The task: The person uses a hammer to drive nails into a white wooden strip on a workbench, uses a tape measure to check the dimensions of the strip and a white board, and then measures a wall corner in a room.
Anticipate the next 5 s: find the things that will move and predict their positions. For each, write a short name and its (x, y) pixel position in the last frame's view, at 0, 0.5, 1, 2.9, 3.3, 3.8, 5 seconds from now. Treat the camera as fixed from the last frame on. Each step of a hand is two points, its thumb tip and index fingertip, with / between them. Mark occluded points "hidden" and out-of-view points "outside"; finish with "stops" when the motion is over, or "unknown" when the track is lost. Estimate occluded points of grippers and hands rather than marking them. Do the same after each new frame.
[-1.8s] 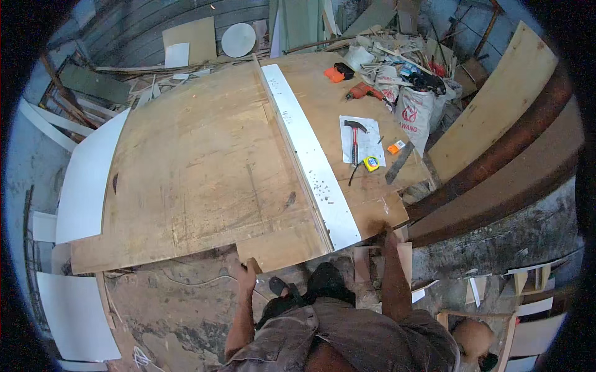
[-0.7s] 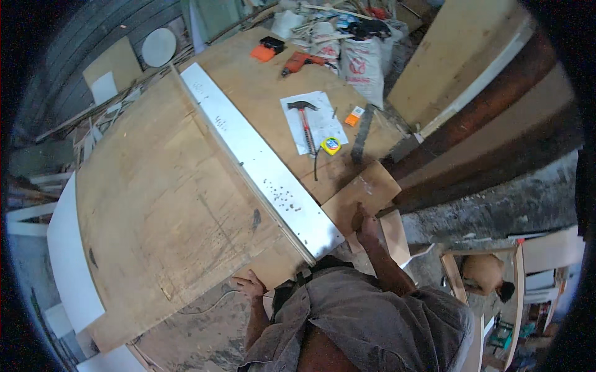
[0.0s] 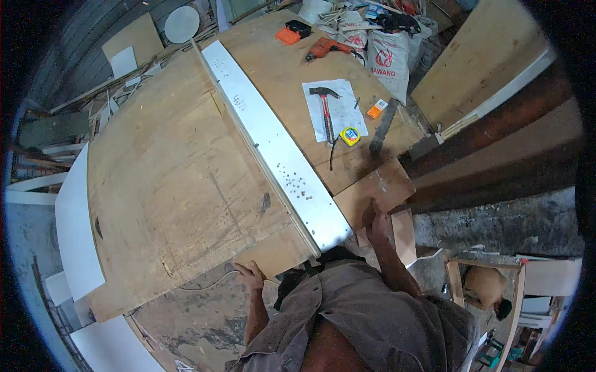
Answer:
T-shaped wooden guide with long white strip: (272, 151) (256, 157) (224, 151) (200, 181) (187, 190) (195, 153) (178, 141)
red-handled claw hammer: (326, 111) (326, 111) (326, 111) (276, 224) (288, 250) (250, 111) (219, 132)
left hand: (253, 260)/(237, 259) (295, 247)/(293, 244) (204, 295)/(196, 270) (175, 289)/(174, 289) (144, 311)/(146, 314) (158, 318)/(163, 319) (173, 310)/(168, 313)
right hand: (378, 204)/(373, 199) (338, 249)/(344, 231) (287, 231)/(279, 208) (296, 231)/(302, 233) (301, 246)/(303, 252) (246, 127)/(245, 139) (225, 145)/(228, 153)

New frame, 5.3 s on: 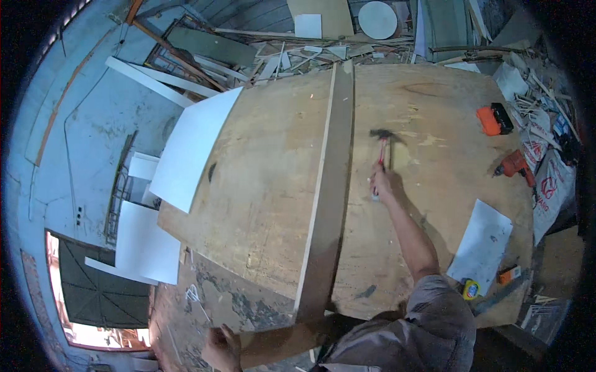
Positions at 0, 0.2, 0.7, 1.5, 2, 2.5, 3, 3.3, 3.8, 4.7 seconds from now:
T-shaped wooden guide with long white strip: (331, 195) (337, 174) (335, 163) (322, 164) (286, 171) (243, 262) (271, 297) (287, 293) (349, 246) (278, 252)
red-handled claw hammer: (382, 156) (394, 111) (365, 109) (348, 119) (377, 140) (396, 159) stops
left hand: (225, 324)/(223, 333) (220, 321)/(218, 331) (217, 327)/(220, 340) (220, 326)/(221, 336) (226, 331)/(224, 336) (246, 354)/(249, 340) outside/(311, 346) (348, 371)/(358, 352) (258, 311)/(256, 305) (226, 279)/(228, 279)
right hand: (380, 160)/(379, 173) (381, 118)/(377, 126) (358, 113)/(359, 125) (347, 120)/(352, 131) (375, 145)/(379, 150) (328, 323)/(319, 303) (346, 354)/(345, 336) (337, 356)/(346, 343) (367, 342)/(381, 330) (327, 333)/(327, 330)

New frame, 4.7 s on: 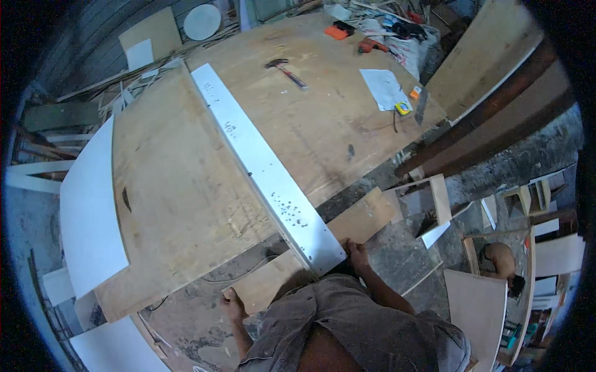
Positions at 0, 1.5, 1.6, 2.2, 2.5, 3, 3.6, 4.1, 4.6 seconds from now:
T-shaped wooden guide with long white strip: (261, 169) (264, 147) (264, 147) (253, 160) (254, 158) (262, 138) stops
yellow tape measure with black strap: (402, 108) (402, 108) (402, 108) (399, 115) (358, 156) (242, 305) (208, 295) (189, 308) (140, 289)
left hand: (229, 288)/(229, 289) (211, 274)/(212, 273) (232, 261)/(223, 263) (284, 234)/(265, 231) (287, 232)/(265, 224) (249, 293)/(254, 286) (219, 291)/(212, 287) (205, 307)/(200, 296) (153, 288)/(153, 283)
right hand: (349, 239)/(345, 239) (379, 162)/(373, 158) (407, 129)/(405, 123) (393, 120)/(395, 110) (357, 156)/(356, 152) (260, 304)/(243, 283) (226, 285)/(224, 282) (198, 300)/(201, 294) (214, 229)/(214, 220)

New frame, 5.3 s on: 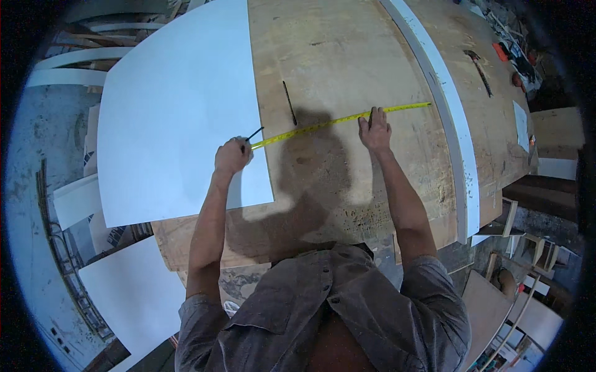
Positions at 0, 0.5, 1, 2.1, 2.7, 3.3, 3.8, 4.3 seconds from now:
yellow tape measure with black strap: (244, 149) (249, 113) (259, 106) hidden (254, 124) stops
left hand: (248, 146)/(244, 146) (250, 135)/(244, 138) (255, 132)/(246, 135) unknown
right hand: (361, 120)/(376, 108) (380, 108)/(395, 99) (381, 108)/(395, 99) (450, 138)/(460, 136) stops

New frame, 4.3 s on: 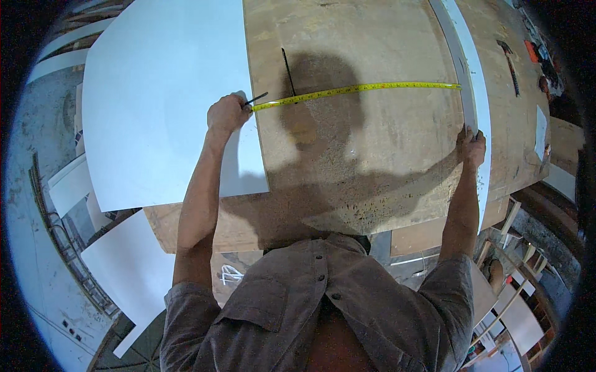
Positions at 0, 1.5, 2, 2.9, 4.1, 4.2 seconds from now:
T-shaped wooden guide with long white strip: (474, 95) (470, 95) (470, 96) (470, 95) (475, 113) (472, 115)
yellow tape measure with black strap: (245, 108) (238, 110) (236, 110) (236, 111) (232, 111) (227, 115)
left hand: (247, 109)/(241, 110) (241, 112)/(235, 110) (240, 112)/(233, 110) (239, 112)/(233, 110) (240, 109)/(232, 108) (236, 112)/(228, 111)

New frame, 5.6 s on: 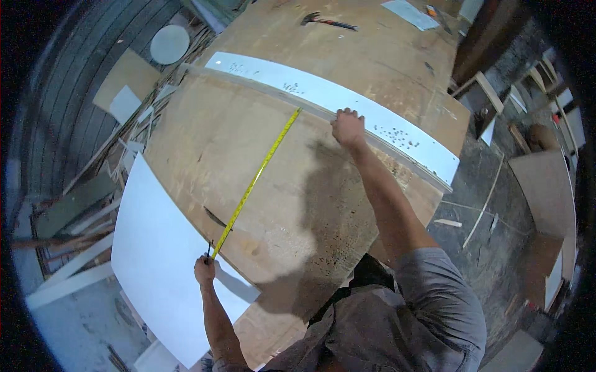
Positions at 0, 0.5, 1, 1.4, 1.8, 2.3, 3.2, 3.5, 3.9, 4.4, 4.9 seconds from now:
T-shaped wooden guide with long white strip: (331, 102) (317, 96) (308, 92) (307, 90) (307, 91) (310, 90) (307, 91) (305, 92) (307, 90) (309, 90) (314, 91)

